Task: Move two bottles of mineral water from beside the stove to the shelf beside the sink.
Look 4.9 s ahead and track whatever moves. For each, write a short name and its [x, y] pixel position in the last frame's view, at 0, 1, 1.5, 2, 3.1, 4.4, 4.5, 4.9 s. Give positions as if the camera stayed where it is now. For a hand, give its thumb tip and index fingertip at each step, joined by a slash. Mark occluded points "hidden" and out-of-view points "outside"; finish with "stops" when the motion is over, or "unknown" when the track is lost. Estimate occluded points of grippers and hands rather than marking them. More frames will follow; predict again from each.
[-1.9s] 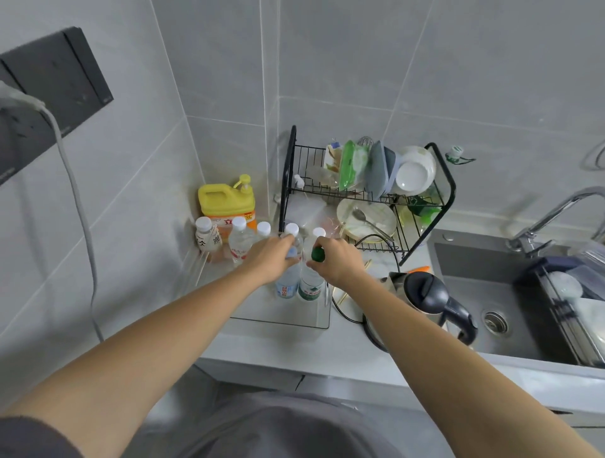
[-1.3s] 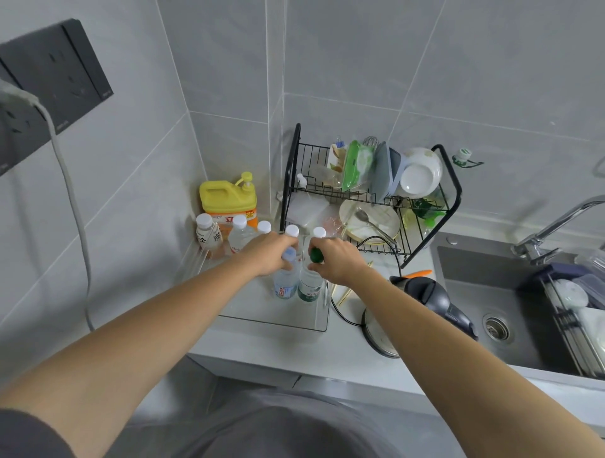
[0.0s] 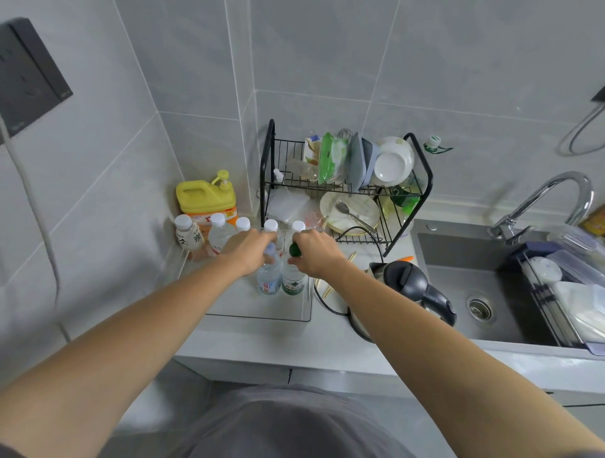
left hand: [268, 255]/[270, 246] [299, 224]/[293, 202] [566, 304]/[566, 249] outside unknown
right hand: [290, 258]/[300, 247] [318, 230]/[332, 213] [577, 322]/outside outside unknown

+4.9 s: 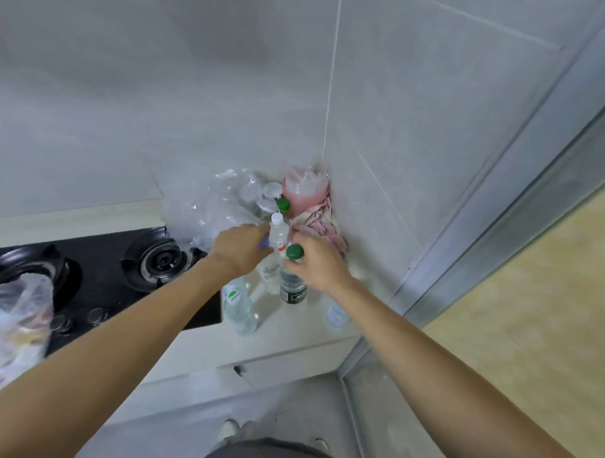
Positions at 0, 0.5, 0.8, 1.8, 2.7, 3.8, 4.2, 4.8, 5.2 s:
clear water bottle with blue cap and white label: [269, 268] [135, 233] outside hidden hidden hidden hidden hidden hidden
water bottle with green cap and dark green label: [293, 278] [212, 215] outside hidden hidden hidden hidden hidden hidden
left hand: [271, 247]/[263, 240] [125, 173]/[103, 172] outside unknown
right hand: [286, 261]/[295, 255] [186, 180]/[200, 173] outside unknown

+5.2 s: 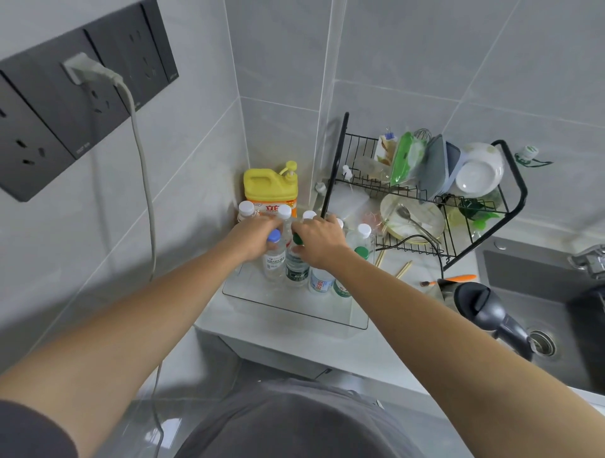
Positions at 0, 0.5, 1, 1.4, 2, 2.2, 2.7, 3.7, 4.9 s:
left hand: [274, 243]/[277, 233] [271, 244]/[277, 238] [271, 241]/[270, 236] [272, 241]/[271, 235] [289, 216]/[283, 207] [329, 197]/[326, 175] [591, 280]/[584, 228] unknown
right hand: [295, 244]/[302, 237] [297, 241]/[308, 235] [297, 242]/[309, 235] [297, 241]/[309, 237] [299, 228]/[308, 215] [343, 215]/[358, 197] outside unknown

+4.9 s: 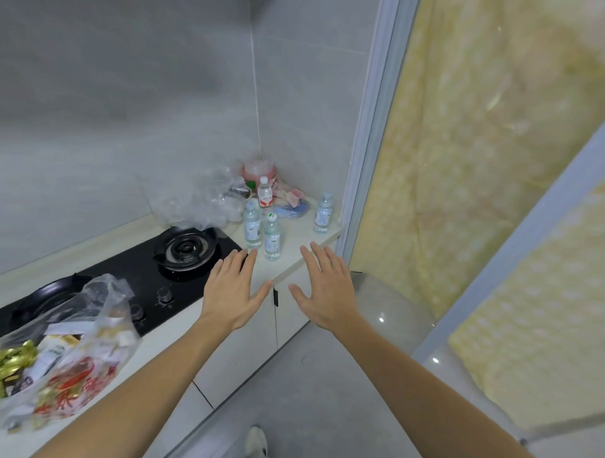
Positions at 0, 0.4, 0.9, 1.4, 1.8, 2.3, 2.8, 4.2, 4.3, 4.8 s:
pale blue water bottle with white-green cap: [272, 237] [272, 237] [272, 237] [277, 238] [279, 231] [269, 228] [205, 318] hidden hidden hidden
pale blue water bottle with light blue cap: [323, 213] [323, 213] [323, 213] [322, 215] [320, 215] [285, 217] [227, 279] hidden hidden hidden
left hand: [268, 279]/[251, 253] [293, 224]/[279, 209] [293, 200]/[281, 192] [280, 217]/[272, 214] [283, 212]/[275, 212] [270, 206]/[262, 209] [200, 288]/[189, 299] unknown
right hand: [292, 283]/[305, 248] [312, 226]/[320, 202] [320, 188]/[325, 171] [324, 196]/[327, 195] [315, 193]/[318, 191] [282, 197]/[285, 193] [218, 263]/[223, 255] unknown

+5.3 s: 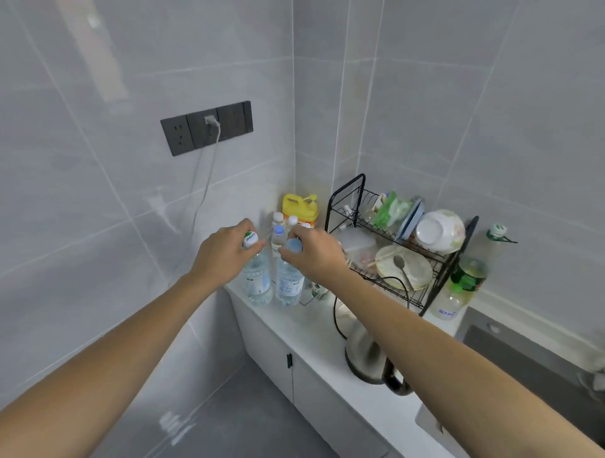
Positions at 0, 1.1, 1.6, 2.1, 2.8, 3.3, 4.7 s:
pale blue water bottle with white-green cap: [256, 271] [271, 251] [273, 256] [272, 257] [275, 257] [275, 257] [280, 269]
pale blue water bottle with light blue cap: [290, 274] [293, 260] [294, 271] stops
left hand: [265, 240]/[248, 243] [299, 255]/[293, 247] [298, 265]/[292, 255] [290, 267]/[293, 258] [298, 271]/[297, 256] [298, 272]/[298, 256] [386, 261]/[405, 232]
right hand: [283, 250]/[295, 247] [307, 252]/[318, 252] [302, 269]/[313, 266] [305, 276]/[316, 269] [307, 278]/[314, 268] [306, 276]/[316, 268] [389, 270]/[430, 257]

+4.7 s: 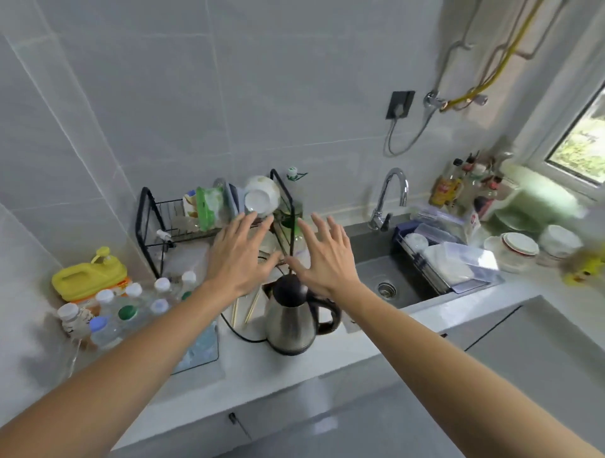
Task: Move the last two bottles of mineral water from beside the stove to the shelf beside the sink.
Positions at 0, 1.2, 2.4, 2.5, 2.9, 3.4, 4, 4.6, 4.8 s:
left hand: [279, 249]/[269, 214] outside unknown
right hand: [286, 254]/[301, 220] outside unknown

